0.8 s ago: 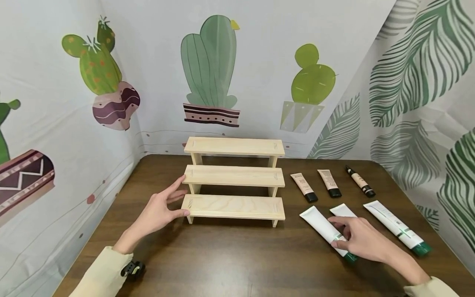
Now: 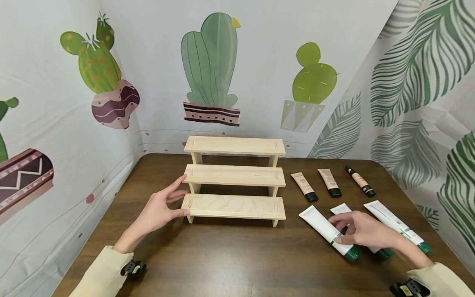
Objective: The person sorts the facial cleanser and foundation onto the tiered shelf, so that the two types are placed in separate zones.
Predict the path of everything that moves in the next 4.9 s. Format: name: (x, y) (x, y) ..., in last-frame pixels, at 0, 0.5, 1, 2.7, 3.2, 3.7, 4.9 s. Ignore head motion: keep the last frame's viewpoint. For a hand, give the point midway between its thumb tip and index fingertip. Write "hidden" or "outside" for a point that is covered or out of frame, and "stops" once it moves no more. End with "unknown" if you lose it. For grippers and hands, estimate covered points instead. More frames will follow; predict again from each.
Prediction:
white facial cleanser tube with green cap: (328, 232) (329, 233) (328, 234) (320, 212) (315, 197) (306, 180) (257, 134)
right hand: (334, 232) (335, 232) (333, 233) (324, 218) (318, 203) (308, 187) (257, 144)

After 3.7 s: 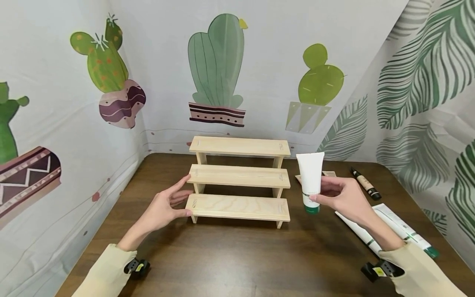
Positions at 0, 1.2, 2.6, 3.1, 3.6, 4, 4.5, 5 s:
white facial cleanser tube with green cap: (311, 181) (264, 135) (213, 118) (211, 119) stops
right hand: (313, 189) (262, 145) (214, 125) stops

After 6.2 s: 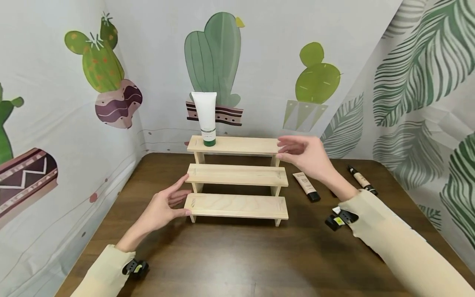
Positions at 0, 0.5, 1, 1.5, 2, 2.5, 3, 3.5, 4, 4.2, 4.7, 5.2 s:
white facial cleanser tube with green cap: (364, 229) (364, 229) (364, 229) (364, 229) (364, 229) (364, 230) (362, 230) (357, 227) (354, 226) stops
right hand: (278, 148) (316, 178) (342, 199) (358, 213) (373, 228) (375, 231) (372, 230) (366, 228) (364, 227) (364, 227) (360, 228) (360, 231)

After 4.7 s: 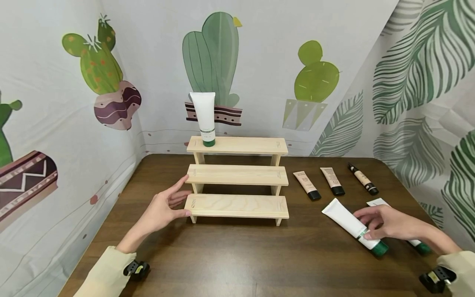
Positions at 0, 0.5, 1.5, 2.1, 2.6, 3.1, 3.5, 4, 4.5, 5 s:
white facial cleanser tube with green cap: (353, 226) (353, 227) (350, 228) (341, 222) (329, 209) (318, 194) (312, 180) (301, 162) (285, 145) (267, 130)
right hand: (361, 227) (360, 229) (357, 234) (348, 226) (335, 214) (323, 201) (316, 188) (305, 171) (286, 154) (267, 139)

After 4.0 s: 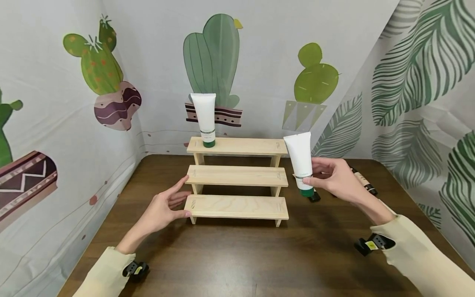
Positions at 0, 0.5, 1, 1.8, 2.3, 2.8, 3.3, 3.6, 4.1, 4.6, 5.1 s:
white facial cleanser tube with green cap: (301, 163) (285, 146) (267, 131) (248, 121) (241, 120) (237, 119) stops
right hand: (305, 172) (286, 155) (268, 140) (248, 129) (241, 127) (238, 126) stops

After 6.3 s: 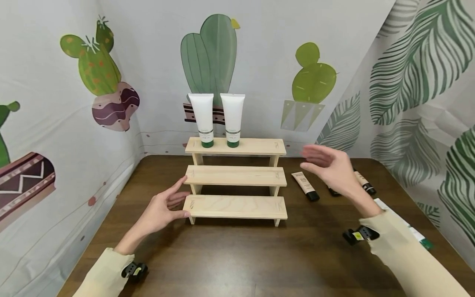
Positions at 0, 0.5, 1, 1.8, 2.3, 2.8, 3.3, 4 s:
white facial cleanser tube with green cap: (403, 224) (403, 224) (403, 224) (397, 224) (395, 224) (388, 224) (387, 225) (379, 221)
right hand: (304, 156) (350, 181) (386, 195) (403, 217) (402, 221) (395, 221) (395, 223) (389, 220)

